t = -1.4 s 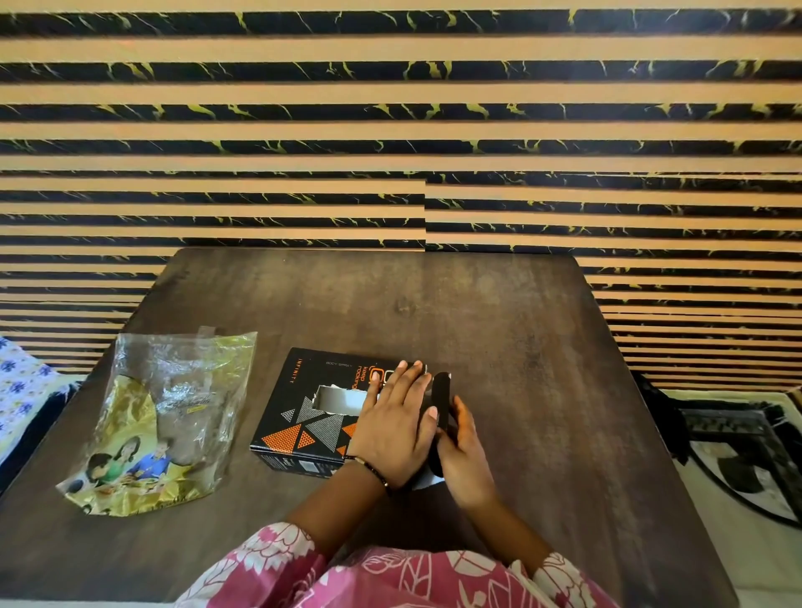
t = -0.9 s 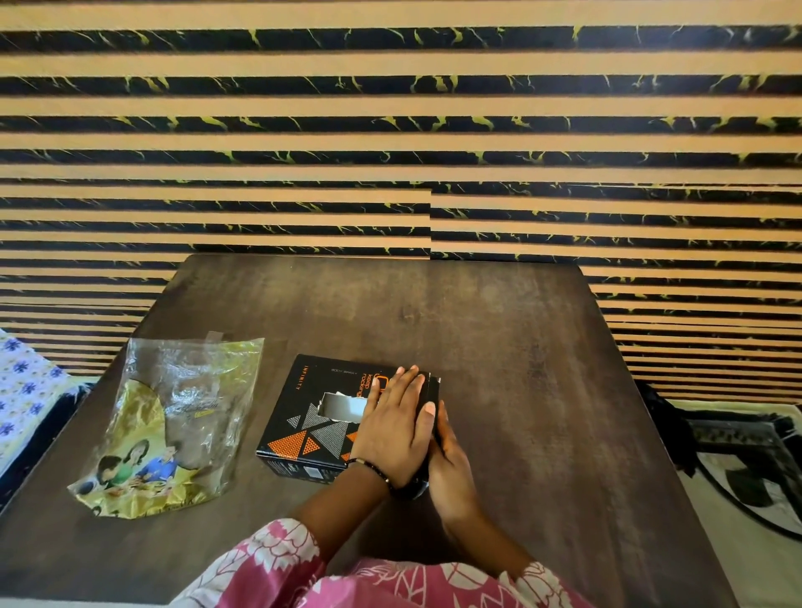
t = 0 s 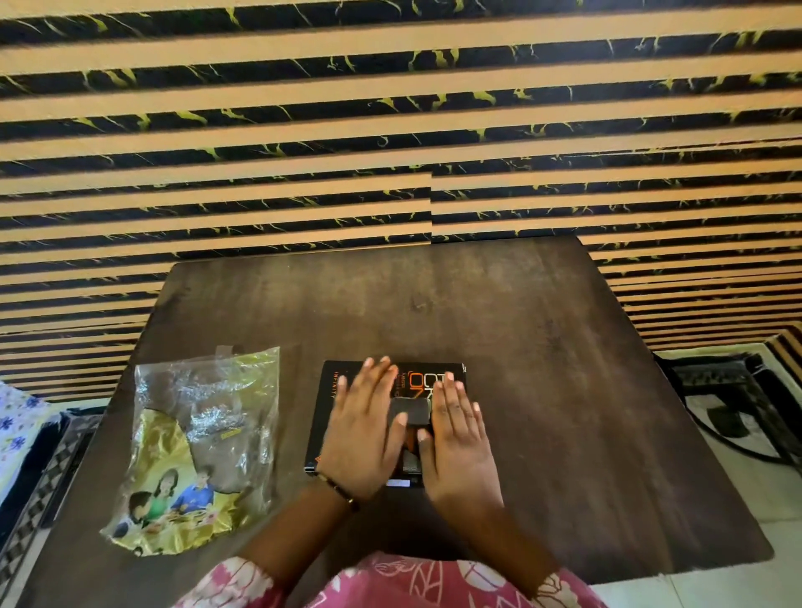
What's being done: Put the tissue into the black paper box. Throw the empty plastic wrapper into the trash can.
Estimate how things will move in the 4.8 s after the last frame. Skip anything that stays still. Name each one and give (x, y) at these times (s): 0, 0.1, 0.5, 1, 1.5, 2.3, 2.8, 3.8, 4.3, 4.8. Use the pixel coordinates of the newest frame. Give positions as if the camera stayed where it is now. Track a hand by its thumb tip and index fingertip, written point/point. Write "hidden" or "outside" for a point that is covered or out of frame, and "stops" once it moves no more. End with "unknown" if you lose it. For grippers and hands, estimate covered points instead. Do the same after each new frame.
black paper box with orange triangles: (388, 421) (393, 422) (395, 393) (387, 299) (381, 260) (383, 253) stops
clear and yellow plastic wrapper: (198, 451) (198, 451) (198, 451) (198, 451) (198, 451) (198, 451) (315, 407) (385, 408) (387, 355) (401, 358)
left hand: (400, 410)/(393, 365) (376, 425)/(365, 382) (373, 395)/(361, 359) (367, 281)/(356, 258) (364, 243)/(353, 222) (307, 384)/(262, 377) (358, 411)/(346, 406) (356, 463)/(337, 413) (379, 409)/(387, 401) (413, 392)/(402, 352)
right hand: (422, 429)/(440, 381) (411, 440)/(425, 398) (410, 386)/(421, 367) (399, 287)/(406, 271) (389, 241)/(392, 220) (365, 395)/(383, 398) (398, 498)/(399, 467) (350, 465)/(339, 433) (388, 428)/(371, 367) (427, 406)/(411, 370)

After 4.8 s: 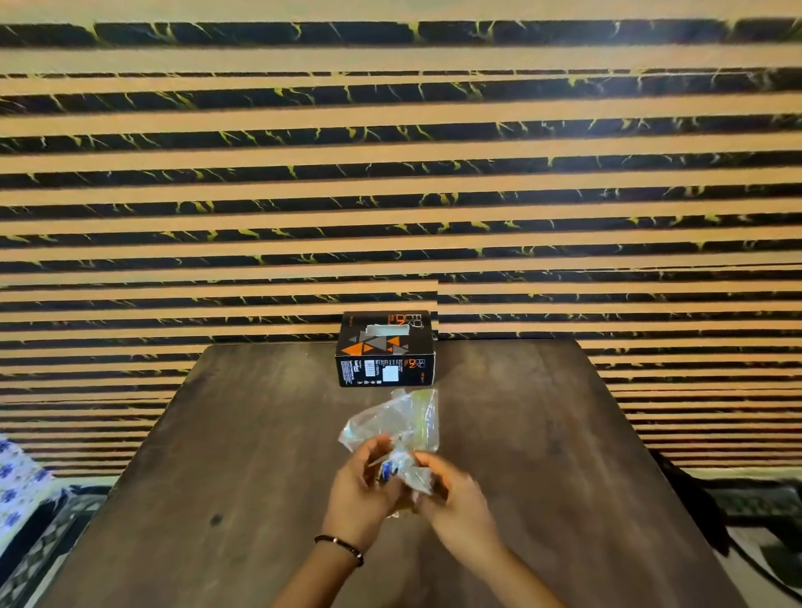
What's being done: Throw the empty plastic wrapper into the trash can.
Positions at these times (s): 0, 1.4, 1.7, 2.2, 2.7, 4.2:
clear and yellow plastic wrapper: (400, 449) outside outside outside outside (688, 515)
left hand: (402, 479)/(394, 437) outside outside outside outside (692, 532)/(661, 506)
right hand: (414, 494)/(401, 456) outside outside outside outside (702, 511)/(707, 516)

